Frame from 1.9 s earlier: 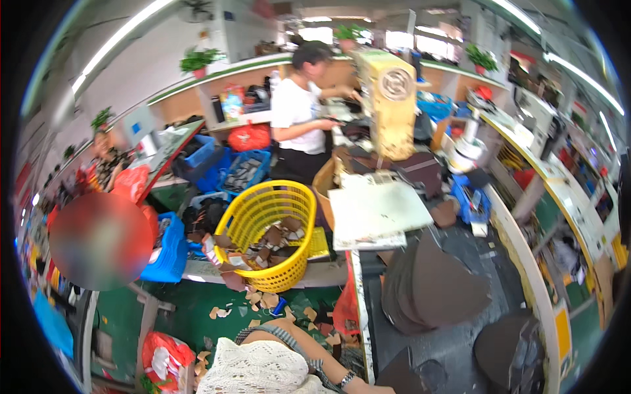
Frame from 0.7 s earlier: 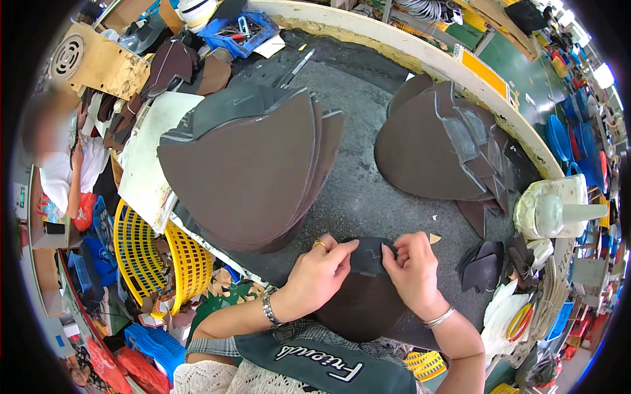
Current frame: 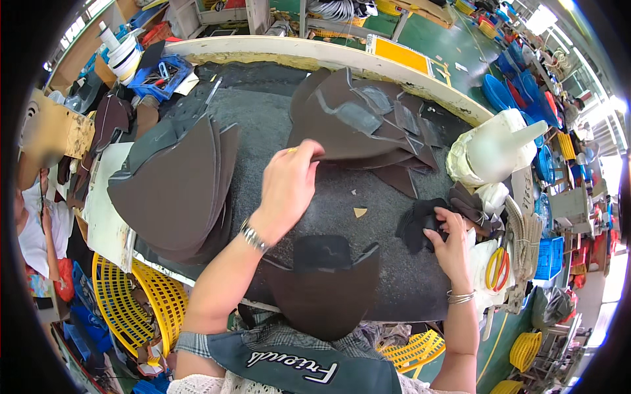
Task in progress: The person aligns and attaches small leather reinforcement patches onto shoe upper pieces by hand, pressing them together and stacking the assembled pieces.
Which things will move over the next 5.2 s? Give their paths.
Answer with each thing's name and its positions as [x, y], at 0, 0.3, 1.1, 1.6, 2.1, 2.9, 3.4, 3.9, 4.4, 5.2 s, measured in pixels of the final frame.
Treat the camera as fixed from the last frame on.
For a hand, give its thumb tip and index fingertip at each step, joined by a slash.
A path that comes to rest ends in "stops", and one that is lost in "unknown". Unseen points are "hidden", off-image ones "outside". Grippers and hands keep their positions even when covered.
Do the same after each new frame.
brown shoe upper piece: [337, 130] [322, 296] [321, 304] [321, 304] hidden hidden hidden hidden hidden hidden
brown shoe upper piece: hidden [340, 118] [340, 118] [340, 118] [334, 283] [327, 304] [327, 304] [327, 304] hidden hidden
brown shoe upper piece: hidden hidden hidden hidden [370, 112] [370, 112] [370, 112] [383, 110] [321, 298] [322, 304]
small black reinforcement patch: [426, 219] [430, 227] [330, 256] [337, 257] hidden hidden hidden hidden hidden hidden
small black reinforcement patch: hidden hidden hidden [429, 222] [431, 227] [334, 266] [333, 264] [324, 257] hidden hidden
small black reinforcement patch: hidden hidden hidden hidden hidden hidden hidden [419, 228] [424, 230] [356, 298]
left hand: [309, 171]/[319, 152] [335, 351]/[340, 318] [314, 253]/[289, 223] [344, 182]/[351, 137] [340, 315]/[353, 291] [313, 271]/[298, 237] [316, 269]/[330, 247] [363, 115]/[369, 105] [336, 346]/[345, 318] [336, 305]/[338, 294]
right hand: [430, 232]/[437, 214] [432, 233]/[442, 226] [351, 259]/[362, 245] [437, 223]/[442, 204] [426, 238]/[440, 228] [355, 265]/[366, 252] [370, 274]/[354, 258] [430, 238]/[437, 214] [443, 230]/[446, 224] [379, 283]/[381, 276]

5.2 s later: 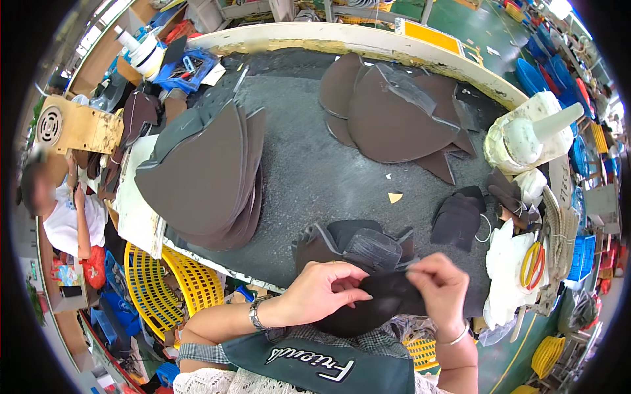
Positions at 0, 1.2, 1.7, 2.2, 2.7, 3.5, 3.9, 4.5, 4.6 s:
brown shoe upper piece: [353, 291] [353, 291] [274, 218] [186, 176] stops
brown shoe upper piece: [389, 125] [389, 125] [389, 125] [389, 125] [372, 205] [357, 297] stops
small black reinforcement patch: [386, 289] [362, 242] [252, 182] [165, 129] stops
small black reinforcement patch: hidden hidden hidden [460, 214] [466, 218] [349, 248] [349, 248] [360, 243] [360, 243]
left hand: [365, 295]/[369, 283] [343, 260]/[368, 241] [222, 227]/[194, 183] [290, 188]/[267, 139] [357, 243]/[369, 230] [329, 248]/[322, 235] [332, 243]/[311, 218] [389, 137]/[396, 112] [387, 139]/[398, 117]
right hand: [413, 273]/[415, 266] [408, 271]/[389, 250] [446, 249]/[447, 235] [473, 230]/[485, 211] [468, 234]/[484, 222] [366, 239]/[373, 227] [369, 235]/[379, 223] [458, 222]/[467, 199] [472, 222]/[483, 203]

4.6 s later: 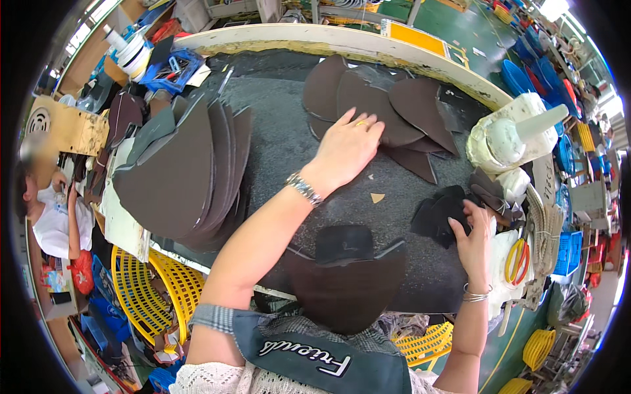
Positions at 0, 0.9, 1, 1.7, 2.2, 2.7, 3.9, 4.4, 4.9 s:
brown shoe upper piece: [373, 110] [344, 298] [344, 298] [344, 298] hidden hidden hidden hidden hidden
brown shoe upper piece: [322, 88] [322, 88] [322, 88] [322, 88] [339, 282] [335, 301] [335, 301] hidden hidden
brown shoe upper piece: [331, 131] [331, 131] [331, 131] [331, 131] [331, 131] [331, 131] [327, 106] [337, 299] [337, 297]
small black reinforcement patch: [441, 215] [354, 250] [354, 250] [350, 247] hidden hidden hidden hidden hidden
small black reinforcement patch: hidden hidden hidden [437, 219] [439, 220] [346, 255] [346, 241] hidden hidden
small black reinforcement patch: hidden hidden hidden hidden hidden [434, 223] [443, 224] [356, 291] [342, 249]
left hand: [371, 141]/[381, 120] [335, 240]/[335, 230] [336, 239]/[330, 224] [346, 147]/[357, 112] [348, 328]/[366, 302] [331, 255]/[328, 241] [337, 148]/[336, 138] [354, 307]/[350, 264] [317, 242]/[305, 229]
right hand: [455, 221]/[465, 202] [373, 248]/[375, 237] [373, 246]/[378, 233] [442, 225]/[446, 206] [462, 220]/[460, 207] [366, 259]/[367, 243] [447, 236]/[456, 232] [392, 277]/[394, 269] [358, 244]/[368, 223]

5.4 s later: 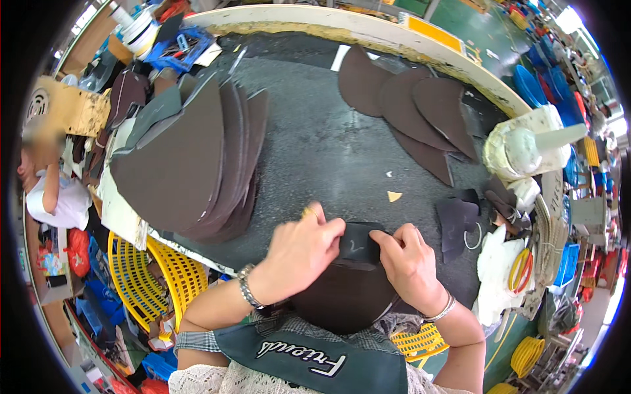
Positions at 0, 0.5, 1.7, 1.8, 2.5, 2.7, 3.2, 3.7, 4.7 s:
brown shoe upper piece: [443, 108] [442, 109] [341, 301] [341, 301] [341, 301] [341, 301] hidden hidden hidden
brown shoe upper piece: [401, 106] [401, 106] [401, 106] [401, 106] [419, 110] [444, 151] [342, 299] [347, 304] [347, 304]
brown shoe upper piece: [359, 83] [359, 83] [359, 83] [359, 83] [359, 83] [359, 83] [359, 83] [359, 83] [377, 78]
small black reinforcement patch: [454, 227] [449, 226] [335, 247] [335, 247] [358, 246] [358, 246] hidden hidden hidden
small black reinforcement patch: hidden hidden [449, 233] [449, 233] [453, 232] [461, 228] [362, 311] [346, 258] [364, 245]
small black reinforcement patch: hidden hidden hidden hidden hidden hidden [454, 217] [454, 217] [456, 241]
left hand: [339, 241]/[335, 229] [421, 112]/[428, 103] [309, 240]/[284, 214] [311, 241]/[285, 213] [391, 124]/[406, 102] [406, 178]/[428, 162] [353, 310]/[350, 273] [321, 257]/[303, 230] [361, 96]/[365, 79]
right hand: [389, 249]/[379, 236] [449, 240]/[463, 235] [354, 240]/[367, 221] [353, 240]/[366, 221] [455, 239]/[473, 226] [463, 243]/[471, 238] [388, 291]/[389, 281] [367, 252]/[380, 235] [461, 248]/[471, 234]

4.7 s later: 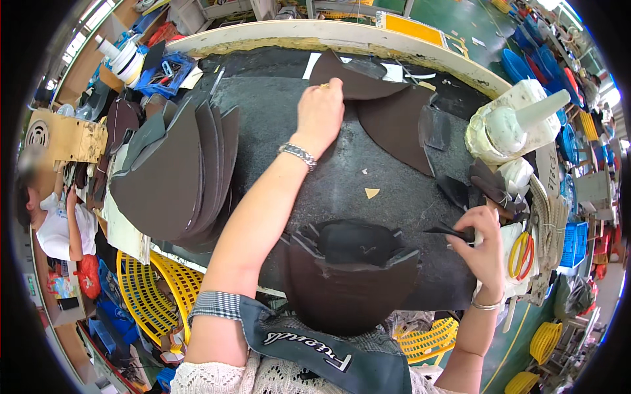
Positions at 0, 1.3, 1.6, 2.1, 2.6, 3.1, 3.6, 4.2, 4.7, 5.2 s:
brown shoe upper piece: [353, 81] [355, 296] [355, 296] [355, 296] [355, 296] hidden hidden hidden hidden hidden
brown shoe upper piece: [396, 125] [396, 125] [396, 125] [396, 125] [444, 130] [338, 279] [352, 301] [352, 301] [352, 301] [345, 283]
small black reinforcement patch: [447, 231] [338, 244] [336, 241] [380, 242] [380, 242] hidden hidden hidden hidden hidden
small black reinforcement patch: [454, 191] [454, 191] [454, 191] [454, 191] [485, 218] [370, 313] [382, 254] [376, 248] [364, 247] [371, 243]
left hand: [339, 100]/[341, 83] [316, 254]/[293, 230] [317, 255]/[308, 224] [356, 222]/[380, 194] [402, 176]/[424, 158] [355, 309]/[364, 291] [361, 253]/[356, 248] [351, 247]/[344, 223] [326, 263]/[357, 251] [325, 286]/[310, 243]
right hand: [454, 239]/[462, 223] [361, 232]/[373, 218] [358, 230]/[371, 219] [469, 226]/[475, 204] [487, 215]/[489, 205] [369, 336]/[379, 293] [400, 252]/[404, 241] [393, 246]/[405, 243] [386, 288]/[375, 258] [405, 287]/[411, 264]

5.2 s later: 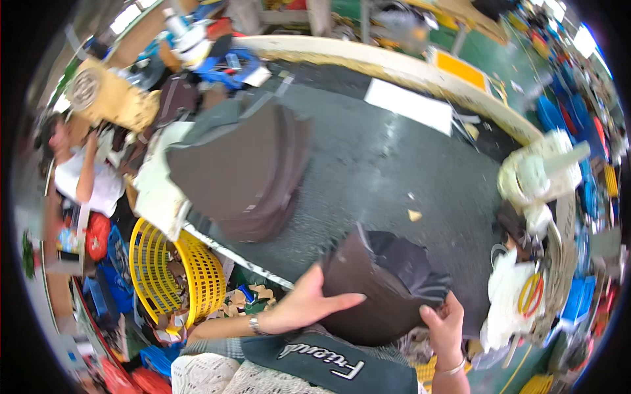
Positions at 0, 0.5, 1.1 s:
brown shoe upper piece: [373, 295] [236, 174] [252, 154]
small black reinforcement patch: [404, 261] [255, 120] hidden
left hand: [356, 294]/[347, 254] [216, 155]/[180, 149] [216, 178]/[216, 188]
right hand: [422, 308]/[431, 288] [285, 129]/[314, 98] [287, 112]/[306, 107]

